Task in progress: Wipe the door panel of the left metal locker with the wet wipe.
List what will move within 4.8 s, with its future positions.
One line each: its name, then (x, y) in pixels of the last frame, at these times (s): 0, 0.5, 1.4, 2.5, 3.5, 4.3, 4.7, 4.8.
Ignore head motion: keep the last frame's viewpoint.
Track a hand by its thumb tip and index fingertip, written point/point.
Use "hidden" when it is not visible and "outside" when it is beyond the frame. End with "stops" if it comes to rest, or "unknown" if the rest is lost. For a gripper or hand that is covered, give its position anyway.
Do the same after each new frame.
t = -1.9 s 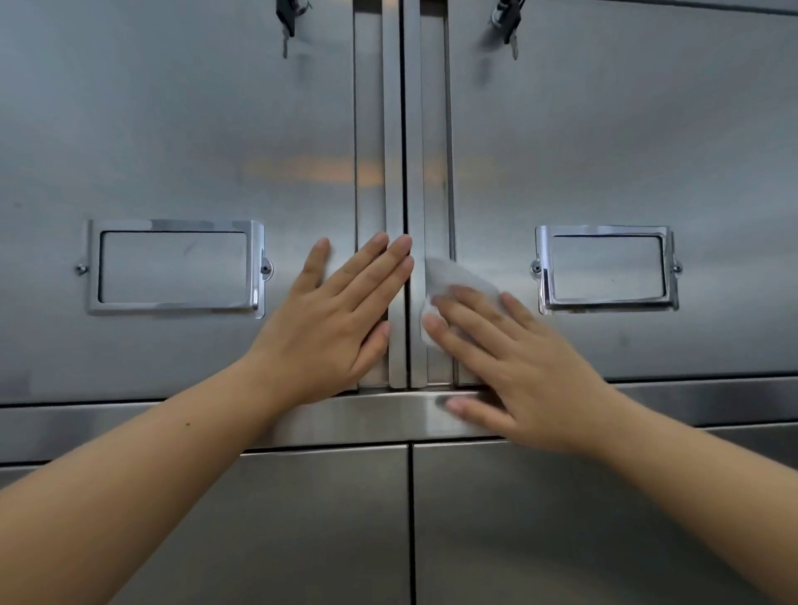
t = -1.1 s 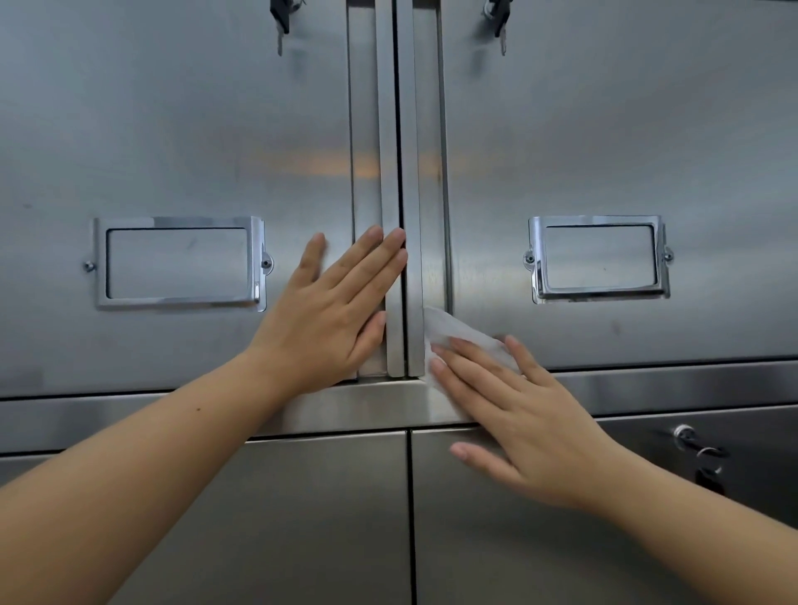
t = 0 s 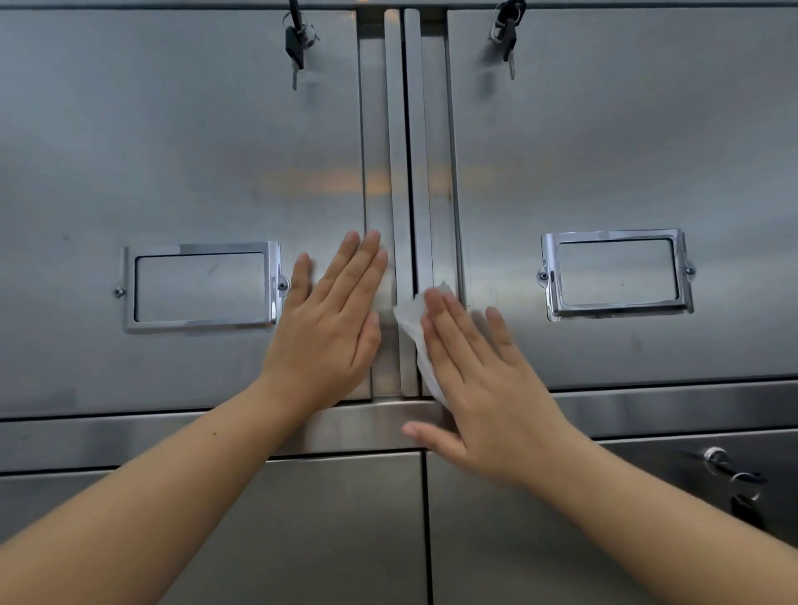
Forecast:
white wet wipe: (433, 339) (427, 374) (419, 207) (415, 102) (415, 74) (408, 59) (404, 42) (404, 43)
left hand: (371, 301)/(377, 243) (373, 302)/(377, 245) (363, 232)/(366, 182) (363, 215)/(367, 154) (364, 205)/(366, 156) (361, 220)/(364, 163) stops
right hand: (400, 406)/(431, 308) (395, 441)/(421, 338) (384, 243)/(405, 173) (394, 131)/(402, 65) (395, 103)/(403, 39) (384, 96)/(388, 26) (377, 72)/(374, 6) (376, 73)/(367, 10)

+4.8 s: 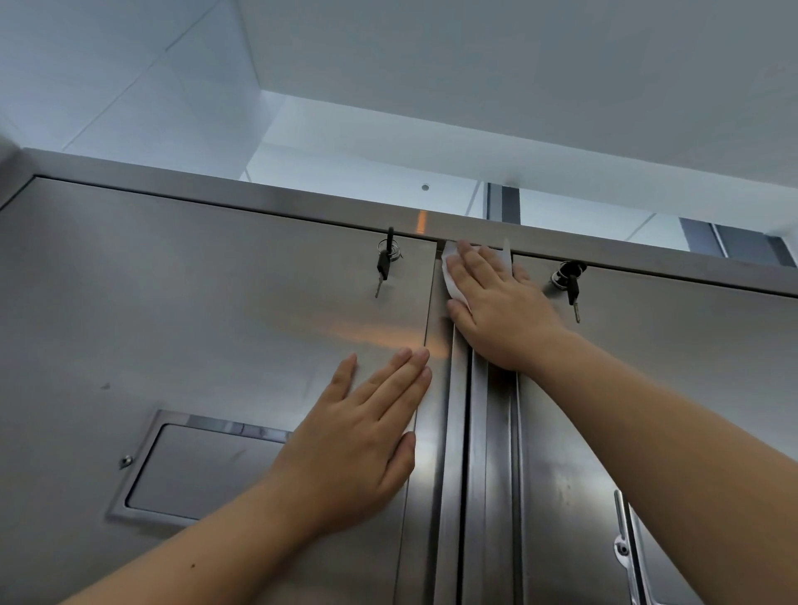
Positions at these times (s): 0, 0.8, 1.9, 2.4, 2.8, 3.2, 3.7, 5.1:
white wet wipe: (475, 273) (468, 296) (469, 374) (465, 407) (463, 468) (464, 455) (466, 493) outside
left hand: (411, 428)/(422, 368) (412, 424)/(423, 365) (407, 417)/(414, 356) (406, 413)/(412, 355) (403, 424)/(407, 360) stops
right hand: (447, 291)/(447, 245) (447, 305)/(432, 271) (443, 395)/(435, 364) (441, 432)/(435, 389) (437, 503)/(429, 437) (441, 492)/(434, 423) (442, 531)/(429, 468) outside

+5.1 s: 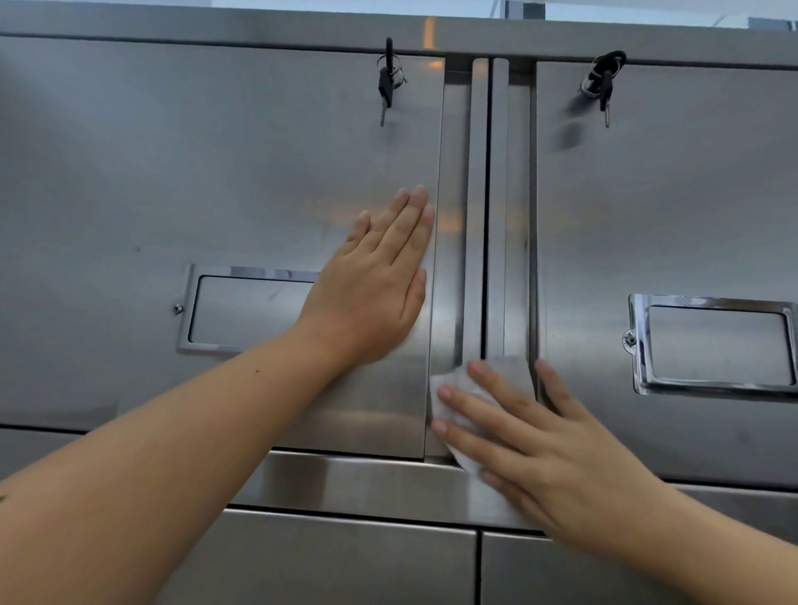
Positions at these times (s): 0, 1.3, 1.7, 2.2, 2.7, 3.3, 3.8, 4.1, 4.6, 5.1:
white wet wipe: (480, 407) (501, 256) (468, 151) (460, 161) (450, 109) (446, 86) (441, 91) (438, 103) (437, 116) (437, 121)
left hand: (421, 259)/(422, 198) (399, 254)/(403, 200) (396, 229)/(400, 176) (391, 230)/(397, 177) (389, 236)/(396, 181) stops
right hand: (481, 449)/(441, 404) (494, 260)/(497, 210) (453, 158)/(455, 122) (426, 201)/(433, 171) (413, 124)/(425, 66) (412, 109)/(418, 55) (403, 116)/(415, 58) (404, 120)/(414, 75) (404, 132)/(414, 85) (403, 144)/(409, 91)

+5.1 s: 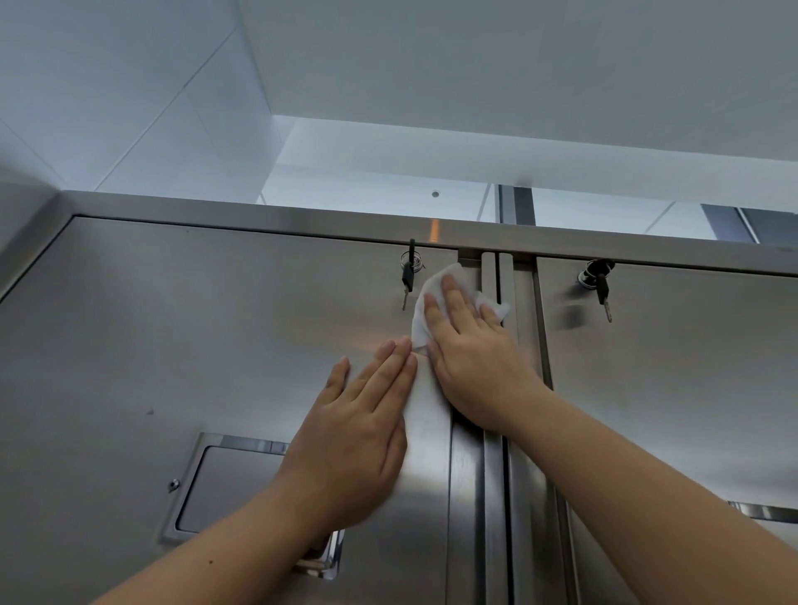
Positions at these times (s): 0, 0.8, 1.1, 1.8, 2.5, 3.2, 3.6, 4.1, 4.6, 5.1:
white wet wipe: (453, 306) (455, 354) (453, 389) (450, 485) outside outside outside outside outside outside
left hand: (399, 410)/(407, 354) (389, 421)/(397, 362) (382, 431)/(386, 370) (377, 448)/(380, 381) (372, 555)/(369, 465) (362, 601)/(365, 502) outside/(364, 513) outside/(362, 514) outside/(361, 512) outside/(361, 518)
right hand: (422, 327)/(427, 277) (418, 375)/(431, 340) (414, 420)/(429, 367) (407, 524)/(420, 462) outside outside outside outside outside outside

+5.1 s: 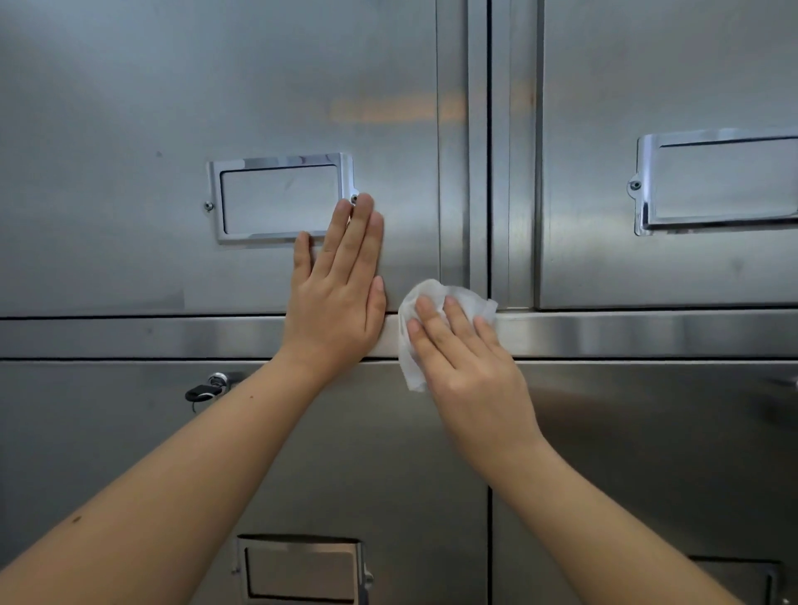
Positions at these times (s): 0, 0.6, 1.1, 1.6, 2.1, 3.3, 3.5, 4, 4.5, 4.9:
white wet wipe: (441, 328) (484, 427) (455, 504) outside outside outside outside outside outside outside
left hand: (373, 269)/(367, 207) (380, 390)/(373, 331) (347, 518)/(340, 447) outside/(322, 589) outside outside outside outside outside outside
right hand: (439, 344)/(419, 314) (487, 443)/(461, 409) (453, 530)/(429, 488) outside outside outside outside outside outside outside

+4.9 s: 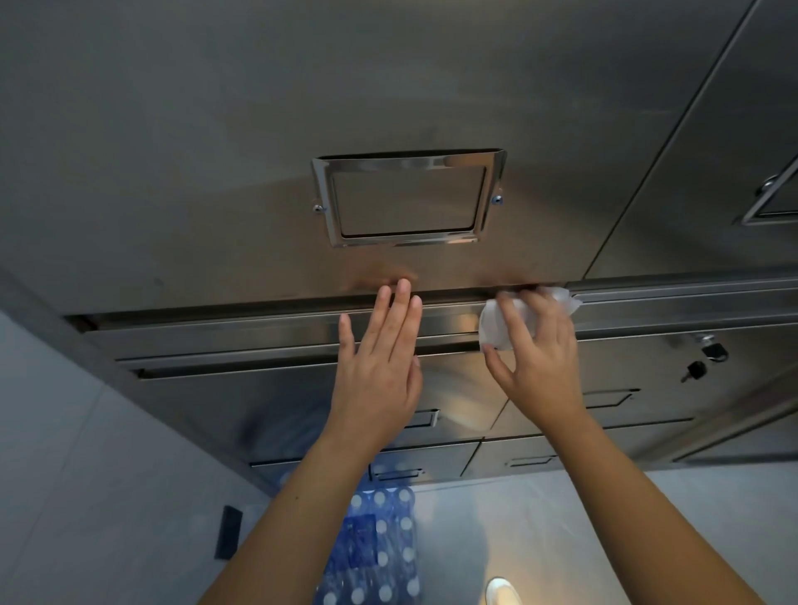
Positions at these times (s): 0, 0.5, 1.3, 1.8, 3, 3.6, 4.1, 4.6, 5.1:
white wet wipe: (521, 316) (535, 316) (438, 322) (359, 325) (149, 339) (135, 336) (128, 337) (180, 334) (312, 328)
left hand: (410, 351)/(408, 291) (410, 352)/(408, 292) (363, 359)/(354, 299) (288, 368)/(269, 311) (55, 413)/outside (49, 413)/outside (49, 414)/outside (80, 407)/(4, 364) (190, 385)/(138, 338)
right hand: (490, 335)/(507, 293) (509, 336)/(517, 294) (403, 354)/(413, 299) (332, 360)/(332, 304) (146, 389)/(127, 329) (139, 392)/(111, 331) (138, 394)/(100, 332) (178, 385)/(159, 327) (319, 362)/(292, 314)

